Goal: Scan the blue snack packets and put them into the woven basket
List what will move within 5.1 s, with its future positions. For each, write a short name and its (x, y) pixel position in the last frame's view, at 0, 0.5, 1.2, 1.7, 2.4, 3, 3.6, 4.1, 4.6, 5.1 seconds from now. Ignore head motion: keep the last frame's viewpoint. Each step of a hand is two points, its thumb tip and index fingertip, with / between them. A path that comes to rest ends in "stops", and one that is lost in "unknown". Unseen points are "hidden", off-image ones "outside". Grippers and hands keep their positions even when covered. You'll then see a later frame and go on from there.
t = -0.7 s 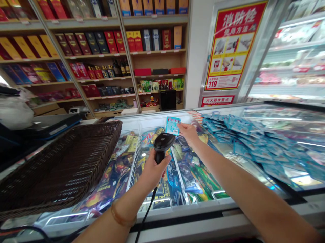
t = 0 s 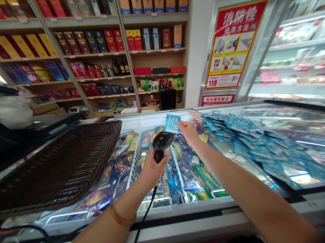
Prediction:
black handheld barcode scanner: (162, 144) (161, 144) (41, 133) (94, 124) (179, 129) (166, 131) (166, 135) stops
blue snack packet: (172, 124) (173, 127) (105, 131) (101, 141) (96, 153) stops
blue snack packet: hidden hidden hidden hidden (235, 122) (204, 122) (175, 122) stops
left hand: (172, 154)/(163, 154) (170, 148)/(163, 150) (59, 129)/(52, 136) (108, 123)/(104, 128) (191, 132)/(181, 135) (177, 136)/(169, 138) (176, 142)/(169, 142) (176, 145)/(169, 144) stops
right hand: (175, 122)/(175, 125) (174, 123)/(174, 125) (103, 126)/(105, 127) (135, 123)/(135, 121) (232, 126)/(239, 118) unknown

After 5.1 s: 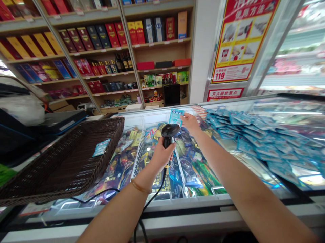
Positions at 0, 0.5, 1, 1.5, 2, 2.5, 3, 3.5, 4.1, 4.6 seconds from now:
black handheld barcode scanner: (169, 133) (105, 121) (95, 127) (156, 122) (165, 129) (167, 129) (168, 130) stops
blue snack packet: (176, 117) (128, 125) (115, 135) (103, 144) stops
blue snack packet: hidden hidden hidden hidden hidden (225, 110) (175, 117) stops
left hand: (178, 142)/(170, 141) (120, 124)/(112, 127) (109, 127)/(103, 131) (168, 125)/(160, 128) (177, 137)/(168, 136) (178, 137)/(169, 137) (178, 138)/(170, 137) (179, 142)/(172, 137) stops
right hand: (178, 115)/(177, 116) (134, 124)/(134, 122) (125, 128)/(125, 125) (194, 119)/(191, 118) unknown

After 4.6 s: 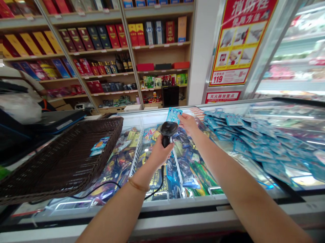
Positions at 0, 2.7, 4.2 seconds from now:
blue snack packet: (175, 116) (100, 143) (100, 143)
blue snack packet: hidden (188, 114) (175, 114)
left hand: (177, 142)/(169, 139) (176, 136)/(170, 136) (178, 136)/(172, 138)
right hand: (176, 114)/(178, 117) (188, 114)/(190, 114) (177, 115)/(180, 116)

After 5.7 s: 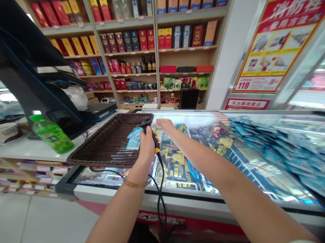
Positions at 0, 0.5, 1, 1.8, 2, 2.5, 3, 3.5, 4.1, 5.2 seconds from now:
black handheld barcode scanner: (146, 126) (192, 125) (201, 133) (205, 134) (203, 133) (205, 133) (199, 131) (201, 132) (200, 132) (177, 122)
blue snack packet: hidden hidden hidden (220, 113) (210, 116) (212, 121) (207, 118) (203, 116) hidden (136, 137)
left hand: (150, 125)/(151, 130) (195, 125)/(191, 132) (205, 138)/(200, 144) (207, 139)/(201, 142) (206, 139)/(200, 141) (208, 139)/(201, 142) (207, 138)/(200, 142) (208, 139)/(201, 144) (207, 138)/(199, 143) (186, 124)/(180, 131)
right hand: (156, 123)/(156, 121) (231, 120)/(228, 117) unknown

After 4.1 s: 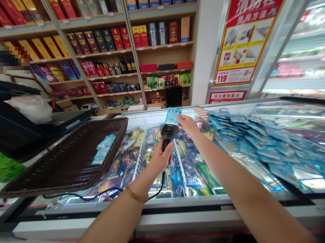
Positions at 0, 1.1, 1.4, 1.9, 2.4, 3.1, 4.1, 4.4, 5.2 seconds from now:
black handheld barcode scanner: (169, 134) (135, 129) (169, 130) (167, 131) (171, 132) (172, 132) (172, 131) (141, 123) (144, 129)
blue snack packet: hidden hidden hidden hidden (220, 114) (176, 114) (175, 114) (159, 125) (89, 156)
left hand: (175, 142)/(171, 146) (143, 130)/(143, 137) (175, 133)/(172, 138) (175, 138)/(172, 141) (176, 139)/(174, 142) (176, 138)/(174, 145) (177, 139)/(173, 144) (148, 130)/(148, 135) (147, 130)/(149, 137)

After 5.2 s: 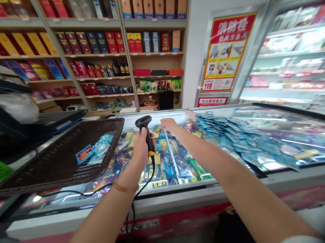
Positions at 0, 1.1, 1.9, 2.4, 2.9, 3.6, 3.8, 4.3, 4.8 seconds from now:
black handheld barcode scanner: (144, 125) (168, 129) (168, 129) (167, 130) (165, 128) (167, 128) (167, 129) (131, 123) (102, 134)
blue snack packet: hidden hidden (195, 121) (175, 118) (172, 114) (173, 114) (173, 115) (142, 121) (85, 150)
left hand: (147, 125)/(148, 132) (171, 135)/(170, 139) (171, 135)/(170, 139) (171, 134)/(169, 138) (171, 133)/(167, 139) (173, 134)/(169, 140) (173, 135)/(169, 140) (137, 125)/(138, 132) (108, 135)/(113, 142)

